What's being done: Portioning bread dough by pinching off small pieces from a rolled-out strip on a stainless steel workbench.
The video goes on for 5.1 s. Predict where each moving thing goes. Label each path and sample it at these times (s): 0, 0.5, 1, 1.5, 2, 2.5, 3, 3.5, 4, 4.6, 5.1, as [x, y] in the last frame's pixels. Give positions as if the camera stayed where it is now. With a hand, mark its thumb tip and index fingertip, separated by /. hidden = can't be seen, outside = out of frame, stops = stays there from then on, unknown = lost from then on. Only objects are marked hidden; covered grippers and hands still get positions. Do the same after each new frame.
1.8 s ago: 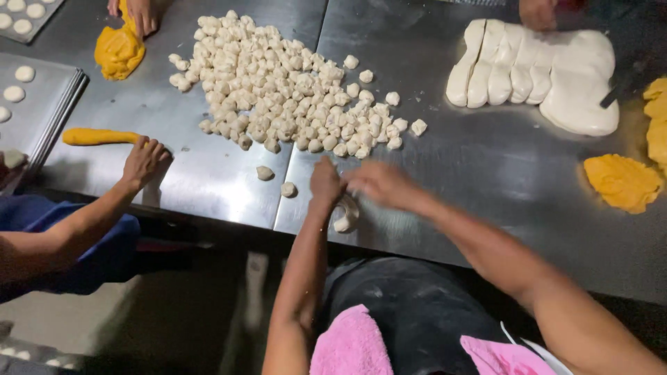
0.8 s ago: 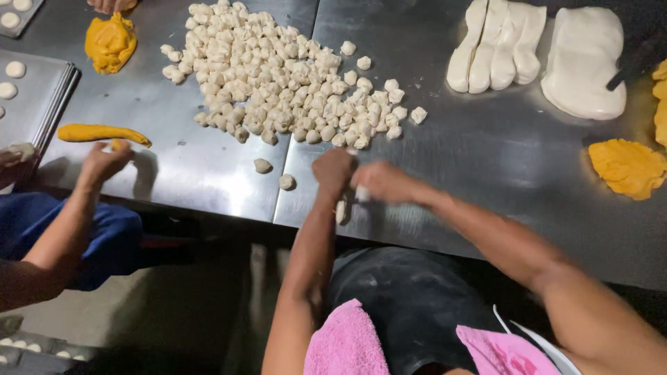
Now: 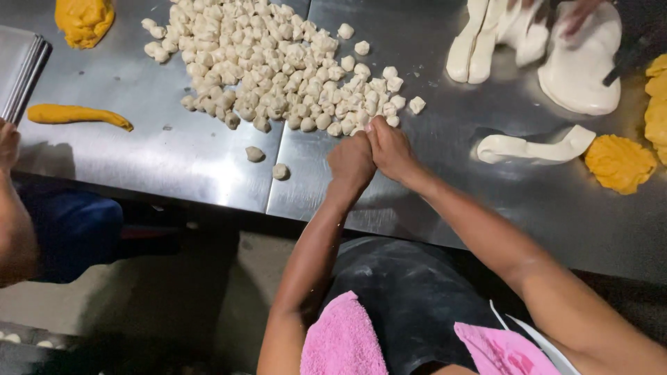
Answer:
short white dough strip: [365, 141] [342, 189] [359, 141] [362, 139] [365, 137] [319, 157] [355, 137] [327, 171] [354, 147] [326, 173] [348, 156]
left hand: [368, 142]/[363, 146] [332, 148]/[326, 129] [372, 157]/[366, 157] [335, 161]/[329, 147] [380, 149]/[373, 154] [322, 156]/[317, 156] [365, 150]/[360, 159] [363, 151]/[360, 155] [352, 152]/[352, 126] [363, 148]/[360, 155] [357, 163]/[341, 124]
right hand: [369, 125]/[372, 132] [343, 143]/[335, 119] [358, 133]/[358, 135] [348, 158]/[335, 145] [365, 133]/[362, 129] [337, 210]/[341, 211] [365, 123]/[360, 118] [369, 131]/[375, 140] [356, 147]/[351, 135] [365, 135]/[368, 143] [349, 160]/[343, 138]

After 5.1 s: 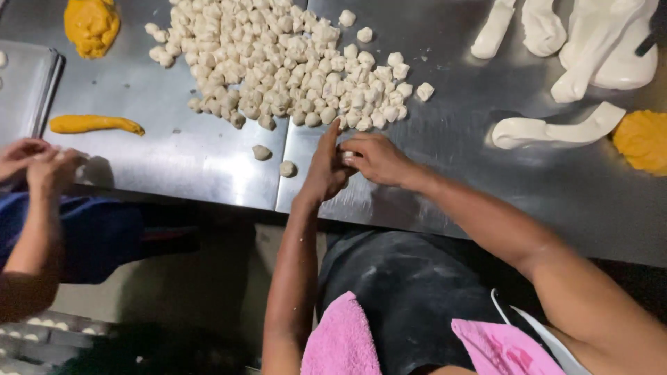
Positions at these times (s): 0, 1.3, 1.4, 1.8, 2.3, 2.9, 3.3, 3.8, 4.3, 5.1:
short white dough strip: [347, 156] [352, 151] [351, 149] [351, 148] [352, 148] [353, 147] [337, 169] [320, 192] [462, 194] hidden
left hand: [357, 162]/[338, 125] [350, 158]/[340, 124] [354, 156]/[357, 144] [370, 154]/[366, 156] [321, 168]/[322, 170] [358, 159]/[351, 161] [346, 156]/[346, 165] [335, 187]/[328, 194] [456, 196]/[465, 198] [541, 169]/[539, 151]
right hand: [348, 160]/[341, 139] [347, 157]/[345, 130] [348, 150]/[344, 143] [357, 142]/[352, 139] [330, 210]/[334, 206] [359, 135]/[354, 130] [348, 146]/[357, 156] [333, 178]/[311, 161] [461, 203]/[456, 191] [664, 166]/outside

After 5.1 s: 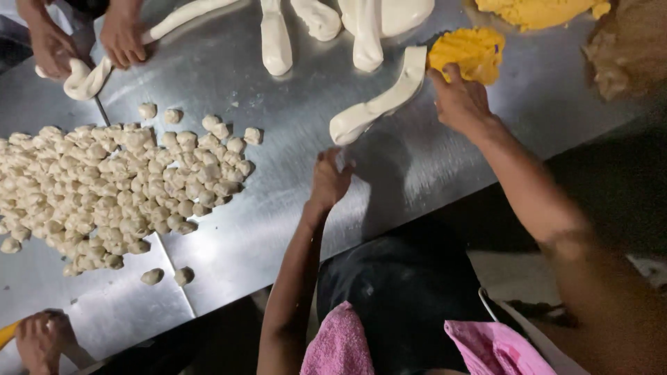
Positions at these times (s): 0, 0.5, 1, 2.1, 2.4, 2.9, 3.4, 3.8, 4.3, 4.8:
long white dough strip: [384, 103] [367, 105] [318, 201] [275, 214] [311, 229] [287, 186] [265, 212] [302, 182] [341, 191] [370, 177]
left hand: [351, 164]/[341, 148] [350, 137]/[331, 122] [265, 235]/[251, 220] [233, 205]/[194, 192] [280, 277]/[250, 255] [237, 239]/[238, 223] [266, 229]/[266, 226] [317, 176]/[283, 147] [367, 207]/[339, 177] [414, 139]/[387, 115]
right hand: [438, 104]/[433, 71] [402, 90]/[392, 77] [383, 169]/[372, 138] [322, 205]/[316, 198] [383, 194]/[385, 188] [350, 160]/[333, 140] [348, 175]/[346, 155] [465, 168]/[461, 163] [510, 163]/[513, 145] [545, 173]/[540, 169]

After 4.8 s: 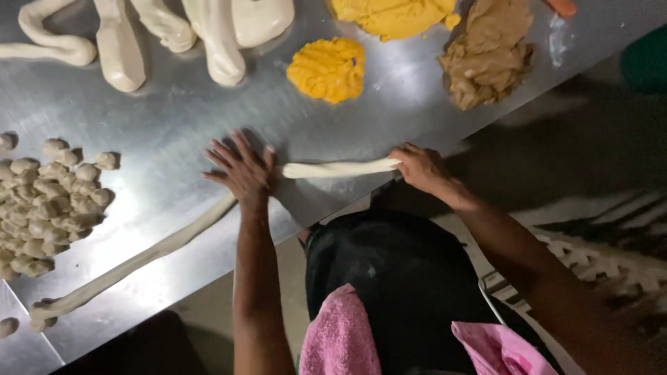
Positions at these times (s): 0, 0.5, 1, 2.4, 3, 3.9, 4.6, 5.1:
long white dough strip: [227, 201] [256, 173] [289, 147] [143, 292] [81, 332] [122, 314] [169, 275] [152, 300]
left hand: [275, 152]/[241, 133] [397, 177]/[389, 147] [450, 143]/[424, 106] [178, 246]/[167, 244] [119, 273]/[46, 268] [86, 273]/[94, 275] [129, 282]/[107, 280] [128, 264]/[125, 261]
right hand: [397, 163]/[393, 160] [424, 158]/[416, 144] [485, 141]/[486, 127] [184, 215]/[174, 206] [103, 273]/[91, 262] [24, 292]/[39, 279] [115, 326]/[95, 319] [95, 277]/[85, 272]

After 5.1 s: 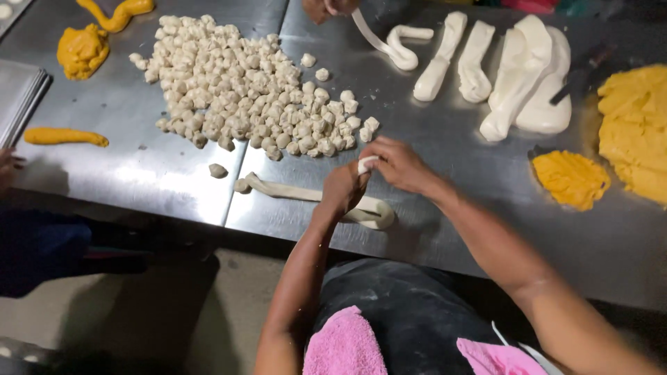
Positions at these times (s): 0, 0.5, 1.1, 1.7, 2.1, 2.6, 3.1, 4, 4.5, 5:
long white dough strip: [360, 204] [368, 209] [357, 203] [352, 196] [352, 193] [329, 194] [327, 199] [320, 196] [320, 191] [317, 184]
left hand: [369, 172]/[362, 169] [365, 165]/[362, 172] [356, 175]/[350, 152] [339, 177]/[338, 182] [352, 174]/[336, 141] [375, 162]/[371, 166] [356, 181]/[354, 154] [320, 192]/[314, 186] [365, 169]/[363, 169] [354, 161]/[352, 170]
right hand: [367, 161]/[363, 154] [360, 154]/[366, 159] [361, 176]/[355, 170] [354, 178]/[358, 186] [353, 176]/[345, 161] [370, 147]/[374, 153] [364, 182]/[361, 155] [336, 220]/[338, 217] [362, 141]/[359, 138] [356, 148]/[366, 160]

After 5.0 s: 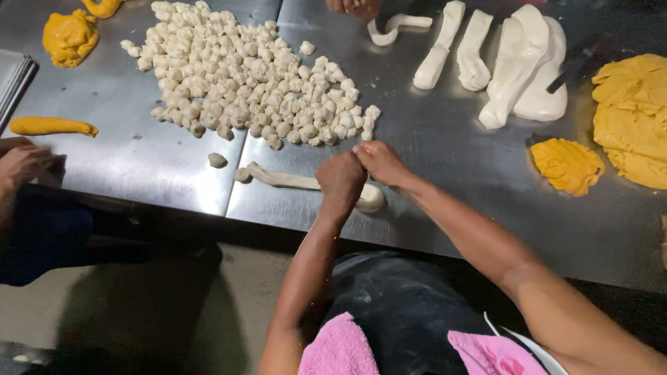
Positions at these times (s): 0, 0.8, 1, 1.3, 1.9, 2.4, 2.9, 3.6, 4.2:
long white dough strip: [316, 183] [330, 184] [329, 184] [324, 189] stops
left hand: [354, 161]/[352, 170] [372, 156]/[375, 153] [379, 154]/[375, 153] [367, 164]/[364, 171] [368, 176]/[363, 159] [375, 166]/[368, 169] [362, 184]/[350, 151] [357, 178]/[355, 183] [366, 179]/[368, 178]
right hand: [357, 148]/[366, 159] [375, 124]/[374, 121] [366, 139]/[367, 137] [367, 148]/[376, 158] [361, 163]/[358, 161] [369, 150]/[377, 158] [358, 180]/[357, 160] [364, 170]/[369, 180] [369, 155]/[366, 152]

